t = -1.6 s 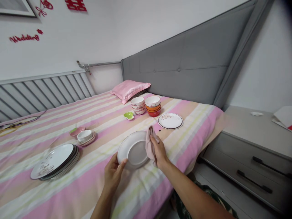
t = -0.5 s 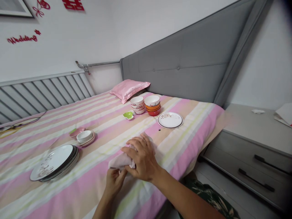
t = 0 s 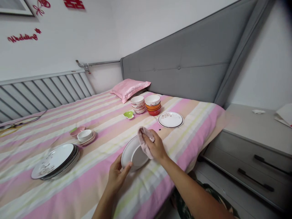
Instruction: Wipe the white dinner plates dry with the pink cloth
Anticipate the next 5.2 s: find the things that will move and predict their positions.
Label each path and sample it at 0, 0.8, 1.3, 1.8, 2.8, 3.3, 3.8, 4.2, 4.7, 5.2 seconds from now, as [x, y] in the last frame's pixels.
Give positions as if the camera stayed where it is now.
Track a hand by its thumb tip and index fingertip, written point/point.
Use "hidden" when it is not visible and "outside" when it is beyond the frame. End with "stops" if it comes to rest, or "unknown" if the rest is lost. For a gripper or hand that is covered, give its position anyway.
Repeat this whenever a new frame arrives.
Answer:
pink cloth: [146, 141] [155, 144] [146, 141] [143, 144] [142, 155] [152, 148] [154, 147] [164, 134] [149, 137] [141, 143]
left hand: [131, 162]/[130, 151] [129, 162]/[132, 157] [130, 164]/[131, 167] [130, 165]/[131, 167] [130, 164]/[131, 167] [128, 161]/[131, 153] [128, 160]/[130, 152] [128, 160]/[130, 152] [129, 161]/[131, 153] [130, 163]/[132, 155]
right hand: [145, 135]/[144, 135] [154, 131]/[153, 127] [147, 137]/[150, 128] [149, 139]/[141, 132] [140, 142]/[133, 133] [151, 136]/[150, 127] [154, 137]/[155, 133] [171, 126]/[173, 127] [150, 141]/[145, 131] [134, 155]/[126, 148]

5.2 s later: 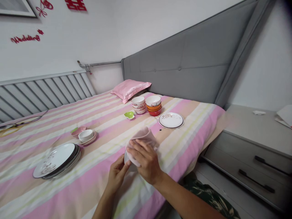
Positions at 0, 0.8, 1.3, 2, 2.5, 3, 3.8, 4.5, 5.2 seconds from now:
pink cloth: [142, 143] [140, 144] [152, 151] [141, 146] [131, 155] [151, 156] [152, 158] [149, 163] [123, 163]
left hand: [131, 162]/[133, 154] [131, 163]/[132, 165] [131, 163]/[133, 165] [132, 163]/[133, 165] [135, 167]/[134, 162] [136, 167]/[138, 158] [137, 165]/[138, 163] [123, 158]/[125, 153] [132, 165]/[129, 161]
right hand: [135, 154]/[127, 147] [134, 148]/[132, 139] [152, 133]/[151, 131] [139, 146]/[134, 141] [131, 155]/[123, 154] [153, 133]/[151, 131] [154, 136]/[151, 138] [149, 141]/[146, 139] [124, 164]/[117, 163]

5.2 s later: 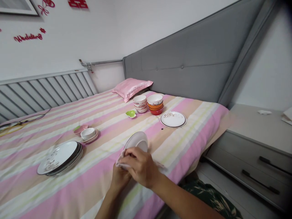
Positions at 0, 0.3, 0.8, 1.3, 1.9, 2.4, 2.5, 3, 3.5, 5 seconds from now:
pink cloth: [125, 161] [126, 159] [151, 159] [146, 161] [127, 161] [150, 155] [150, 156] [151, 155] [150, 161] [127, 162]
left hand: [134, 163]/[131, 159] [135, 163]/[132, 158] [140, 164]/[136, 155] [139, 165]/[134, 161] [134, 164]/[132, 162] [137, 162]/[134, 156] [138, 163]/[135, 156] [137, 163]/[138, 160] [122, 155]/[125, 151] [136, 165]/[133, 165]
right hand: [126, 162]/[119, 161] [128, 159]/[121, 158] [153, 134]/[151, 135] [139, 144]/[135, 140] [128, 161]/[120, 161] [147, 134]/[147, 129] [149, 134]/[146, 133] [153, 133]/[151, 132] [150, 138]/[148, 138] [128, 161]/[119, 160]

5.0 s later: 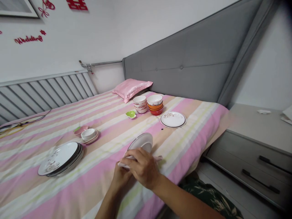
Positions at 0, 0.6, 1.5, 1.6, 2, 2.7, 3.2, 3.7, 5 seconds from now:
pink cloth: [128, 162] [150, 160] [129, 158] [131, 152] [147, 162] [151, 159] [152, 158] [151, 164] [150, 159]
left hand: [137, 165]/[134, 166] [137, 161]/[133, 155] [129, 159]/[131, 155] [133, 161]/[132, 160] [136, 161]/[133, 155] [139, 166]/[136, 155] [132, 161]/[133, 157] [123, 155]/[126, 151] [120, 155]/[126, 156]
right hand: [128, 161]/[119, 161] [153, 136]/[154, 135] [124, 169]/[116, 165] [125, 165]/[117, 161] [143, 138]/[138, 130] [151, 134]/[148, 135] [156, 135]/[153, 133] [151, 140]/[149, 140] [128, 164]/[121, 166]

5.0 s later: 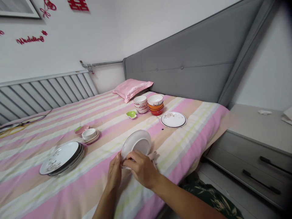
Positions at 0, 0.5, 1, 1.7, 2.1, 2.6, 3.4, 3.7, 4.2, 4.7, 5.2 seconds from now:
pink cloth: [151, 159] [144, 166] [149, 162] [143, 162] [142, 167] [152, 166] [141, 160] [143, 166] [149, 163] [141, 157] [140, 158]
left hand: [121, 154]/[127, 156] [122, 153]/[127, 150] [123, 154]/[127, 149] [125, 155]/[130, 151] [124, 154]/[128, 150] [124, 155]/[129, 152] [125, 155]/[130, 154] [123, 153]/[128, 151] [122, 153]/[127, 150] [123, 154]/[128, 150] [122, 153]/[126, 147]
right hand: [128, 164]/[121, 166] [136, 175]/[129, 175] [148, 143]/[150, 144] [138, 150]/[135, 147] [140, 162]/[134, 160] [151, 152]/[148, 150] [140, 155]/[133, 154] [142, 161]/[134, 164] [151, 151]/[143, 148] [135, 154]/[127, 143] [139, 154]/[141, 139]

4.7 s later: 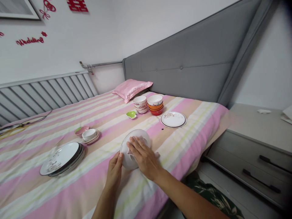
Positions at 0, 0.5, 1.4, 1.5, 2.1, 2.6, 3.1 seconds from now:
pink cloth: [141, 157] [140, 158] [149, 162] [149, 161] [141, 156] [150, 159] [149, 161]
left hand: [123, 154]/[128, 150] [123, 153]/[127, 148] [123, 152]/[126, 147] [124, 153]/[127, 148] [130, 158]/[133, 162] [130, 159]/[131, 165] [126, 156]/[131, 154]
right hand: [135, 154]/[128, 143] [139, 154]/[141, 139] [140, 165]/[133, 152] [139, 164]/[133, 151] [138, 151]/[138, 137] [153, 139]/[152, 134] [147, 144]/[148, 138]

